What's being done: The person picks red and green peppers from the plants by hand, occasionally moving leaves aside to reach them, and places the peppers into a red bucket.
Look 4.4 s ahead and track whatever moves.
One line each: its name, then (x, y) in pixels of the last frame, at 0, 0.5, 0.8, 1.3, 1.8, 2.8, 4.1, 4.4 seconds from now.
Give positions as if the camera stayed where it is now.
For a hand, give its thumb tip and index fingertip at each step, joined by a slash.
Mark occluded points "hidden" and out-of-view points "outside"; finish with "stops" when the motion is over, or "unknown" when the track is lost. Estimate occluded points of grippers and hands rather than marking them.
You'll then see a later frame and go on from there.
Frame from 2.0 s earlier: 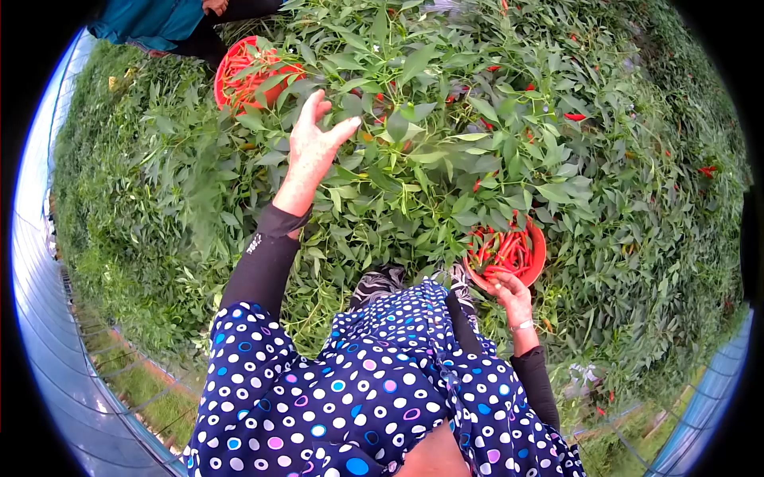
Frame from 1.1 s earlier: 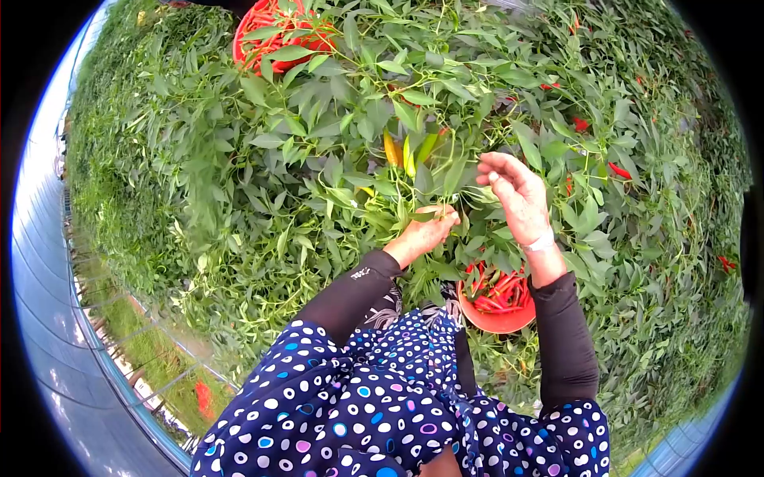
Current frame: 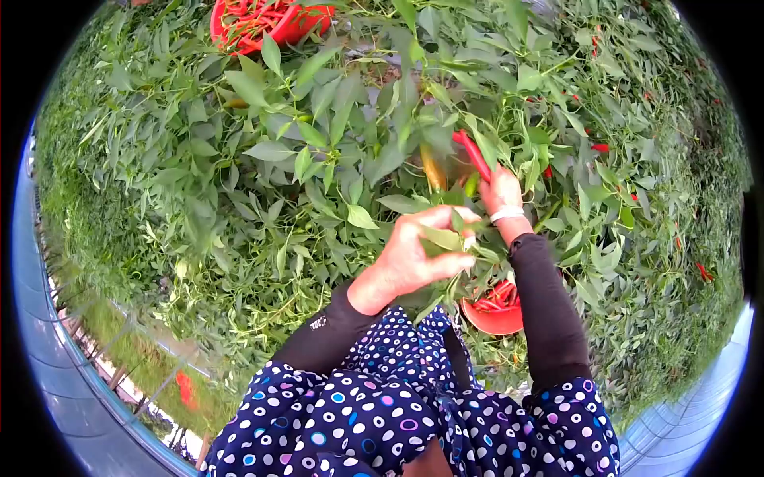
handful of red peppers: (474, 155) (519, 171) (550, 226) (462, 164) (416, 124) (418, 132) (447, 261) (516, 321)
leafy pepper branch: (460, 221) (458, 156) (455, 195) (441, 203) (444, 205) (434, 201) (440, 195) (439, 180)
left hand: (468, 260)/(470, 219) (460, 124)/(445, 97) (473, 227)/(467, 201) (469, 233)/(461, 207) (467, 234)/(458, 212) (469, 236)/(462, 210) (451, 219)/(449, 197) (436, 195)/(428, 156)
right hand: (485, 180)/(488, 169) (494, 189)/(499, 176) (511, 206)/(512, 209) (441, 172)/(443, 156) (431, 138)/(436, 132) (420, 154)/(431, 143) (456, 288)/(458, 260) (500, 344)/(499, 326)

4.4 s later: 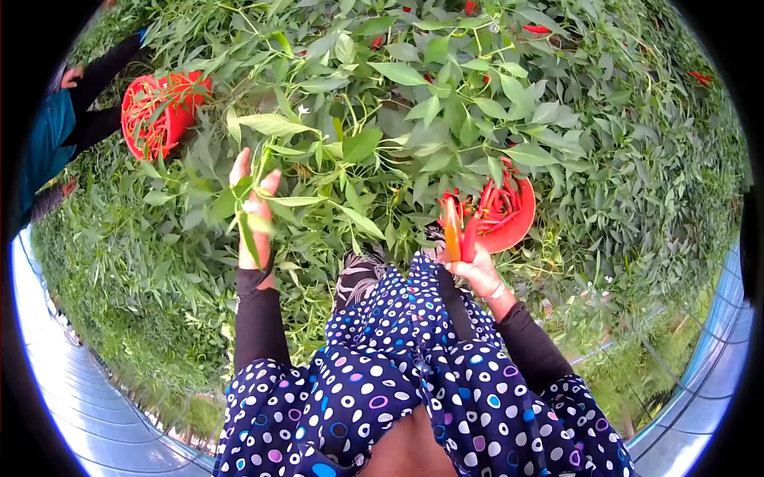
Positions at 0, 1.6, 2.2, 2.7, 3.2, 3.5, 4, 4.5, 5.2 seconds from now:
handful of red peppers: hidden hidden hidden hidden (475, 303) (478, 252) hidden hidden hidden
leafy pepper branch: (275, 161) (362, 160) (387, 161) (376, 141) (346, 85) (329, 67) (262, 140) (262, 140) (304, 152)
left hand: (277, 173)/(253, 154) (426, 167)/(425, 158) (439, 156)/(439, 166) (427, 142)/(432, 152) (391, 73)/(405, 79) (367, 49)/(377, 54) (380, 150)/(379, 147) (396, 144)/(398, 143) (347, 139)/(360, 140)
right hand: (450, 264)/(445, 245) (437, 152)/(432, 144) (451, 196)/(439, 179) (427, 249)/(431, 248) (476, 277)/(474, 275) (478, 227)/(475, 224) (398, 237)/(398, 227) (419, 256)/(415, 249) (427, 167)/(425, 156)

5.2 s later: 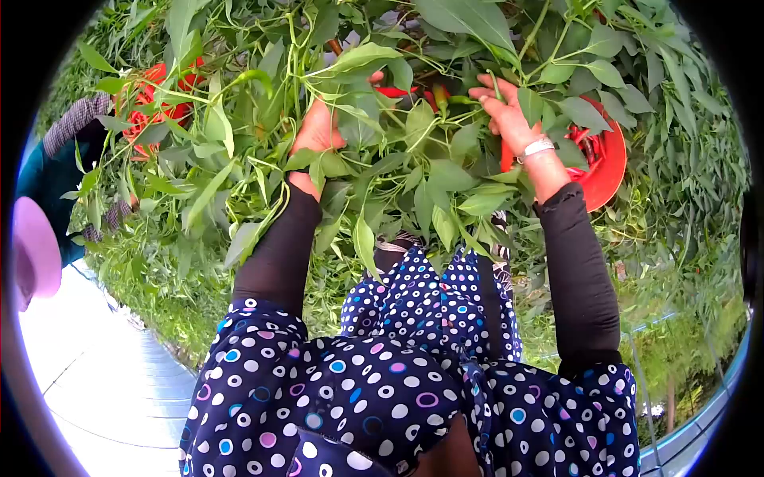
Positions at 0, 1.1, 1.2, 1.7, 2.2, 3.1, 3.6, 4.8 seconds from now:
handful of red peppers: hidden (411, 160) (412, 155) (428, 120) (443, 181) (261, 162) (349, 66) (452, 236)
small red pepper: hidden hidden hidden (389, 96) (416, 107) (383, 72) hidden hidden
left hand: (347, 72)/(370, 71) (338, 83)/(368, 91) (343, 88)/(371, 92) (341, 86)/(367, 81) (358, 85)/(370, 90) (337, 95)/(369, 81) (347, 103)/(362, 91) (347, 120)/(365, 118)
right hand: (482, 99)/(476, 83) (397, 90)/(387, 93) (392, 88)/(382, 93) (411, 100)/(419, 99) (408, 198)/(420, 198) (317, 160)/(308, 142) (390, 92)/(390, 76) (448, 297)/(461, 263)

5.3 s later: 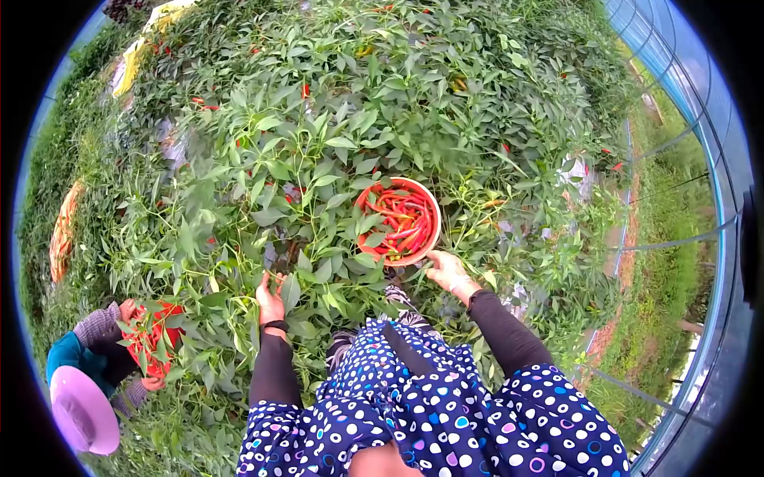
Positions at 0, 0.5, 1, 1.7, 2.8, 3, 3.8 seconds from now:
handful of red peppers: hidden hidden hidden hidden (301, 151) (301, 151) (329, 156)
leafy pepper branch: (253, 268) (215, 278) (216, 266) (218, 270) (227, 281) (227, 281) hidden
leafy pepper branch: (313, 179) (313, 179) (313, 179) (313, 179) (338, 213) (346, 223) (366, 231)
left hand: (264, 272)/(270, 271) (225, 272)/(240, 270) (216, 268)/(232, 267) (227, 265)/(236, 273) (368, 204)/(365, 195) (369, 205)/(366, 193) (376, 200)/(380, 198)
right hand: (428, 273)/(429, 255) (468, 351)/(466, 344) (486, 334)/(483, 329) (499, 296)/(496, 292) (379, 179)/(371, 173) (323, 157)/(319, 153) (335, 170)/(336, 165)

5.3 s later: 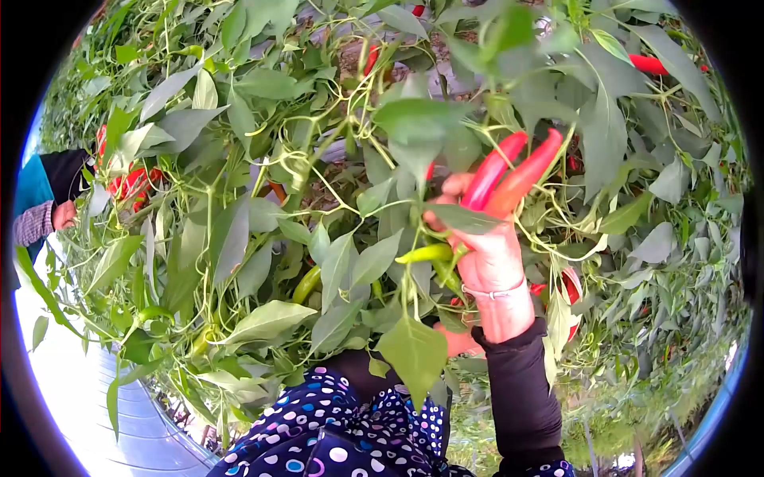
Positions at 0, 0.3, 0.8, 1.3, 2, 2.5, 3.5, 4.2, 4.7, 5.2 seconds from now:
handful of red peppers: (511, 174) (562, 335) hidden hidden hidden hidden hidden hidden hidden hidden
long red pepper: (430, 169) (430, 169) (430, 169) (471, 227) (527, 323) (555, 370) (583, 403) (496, 329) (488, 306) (480, 286)
leafy pepper branch: (448, 262) (489, 254) (476, 260) (452, 258) (479, 256) (459, 268) (411, 211) (369, 195) (345, 195) (346, 194)
left hand: (508, 331)/(518, 320) (515, 319)/(524, 308) (511, 308)/(523, 297) (488, 327)/(505, 314) (491, 317)/(505, 304) (509, 287)/(519, 269) (467, 222)/(483, 224) (436, 205)/(455, 195) (422, 197)/(431, 182) (419, 206)/(433, 185)
right hand: (457, 215)/(452, 191) (490, 369)/(500, 347) (557, 347)/(556, 334) (401, 151)/(417, 142) (471, 300)/(478, 285) (526, 362)/(517, 354) (559, 403)/(551, 382) (476, 303)/(485, 281) (451, 178)/(464, 154) (472, 187)/(470, 174)

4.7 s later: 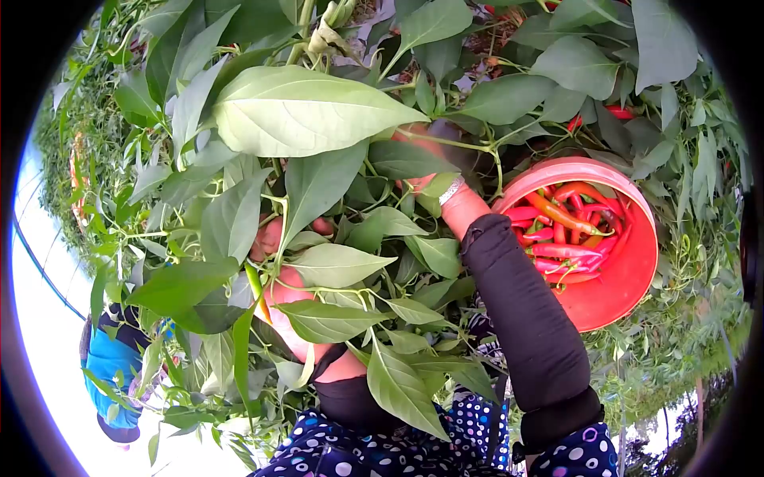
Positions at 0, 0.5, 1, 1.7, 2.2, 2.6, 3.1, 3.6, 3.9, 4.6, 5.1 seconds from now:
long red pepper: (437, 308) (427, 279) (418, 255) hidden hidden hidden hidden hidden hidden hidden hidden
long red pepper: (621, 112) (621, 112) (621, 112) (643, 145) (655, 166) (704, 278) hidden (604, 283) hidden hidden hidden
leafy pepper branch: (286, 244) (336, 238) (382, 221) (431, 223) (411, 211) (388, 181) (341, 153) (436, 185) (491, 244) (583, 326) (583, 326)
left hand: (245, 240)/(266, 211) (252, 248)/(277, 209) (291, 250)/(323, 229) (313, 219)/(337, 198) (316, 217)/(331, 194) (321, 219)/(337, 187) (312, 196)/(331, 173) (324, 190)/(345, 165) (346, 219)/(382, 191) (539, 389)/(550, 356) (547, 220)/(535, 182)
right hand: (377, 157)/(372, 124) (370, 160)/(356, 149) (425, 290)/(424, 263) (626, 135)/(614, 114) (675, 151)/(671, 138) (681, 226)/(692, 217) (713, 327)/(717, 303) (611, 344)/(640, 313) (593, 319)/(617, 308) (588, 307)/(601, 293) (611, 299)/(614, 290)

